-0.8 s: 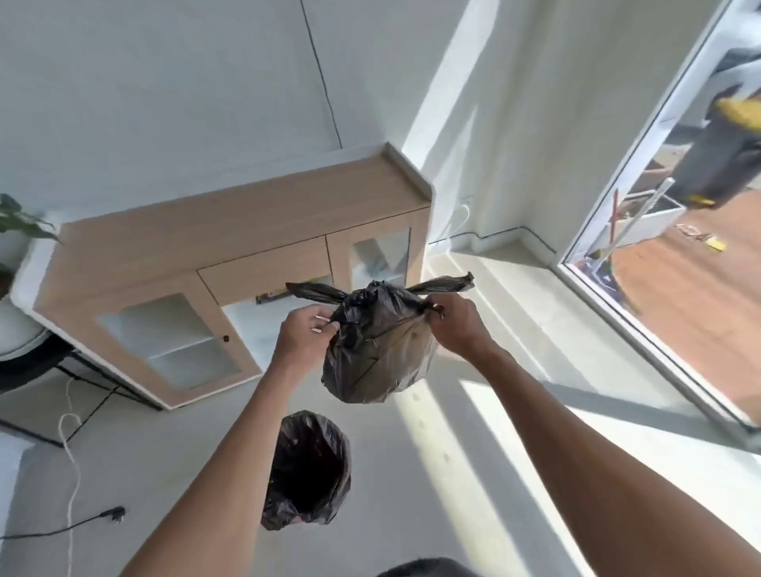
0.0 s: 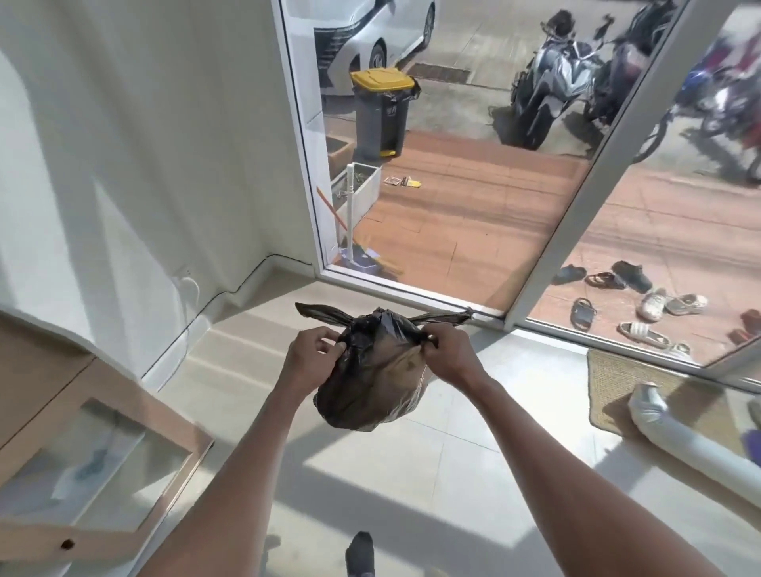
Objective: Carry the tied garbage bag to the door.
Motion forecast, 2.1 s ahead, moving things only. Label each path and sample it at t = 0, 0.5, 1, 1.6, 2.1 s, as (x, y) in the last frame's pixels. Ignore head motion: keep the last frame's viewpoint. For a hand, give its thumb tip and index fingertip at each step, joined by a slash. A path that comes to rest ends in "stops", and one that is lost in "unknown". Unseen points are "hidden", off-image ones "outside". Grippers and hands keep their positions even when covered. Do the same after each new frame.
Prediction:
tied black garbage bag: (373, 370) (446, 286) (472, 249) (469, 299) (465, 317)
left hand: (343, 343)/(343, 345) (426, 266)/(425, 265) (455, 238)/(456, 237) (457, 292)/(461, 289) (453, 307)/(457, 306)
right hand: (432, 345)/(415, 347) (490, 279)/(477, 273) (505, 249)/(494, 247) (492, 304)/(488, 304) (482, 315)/(480, 315)

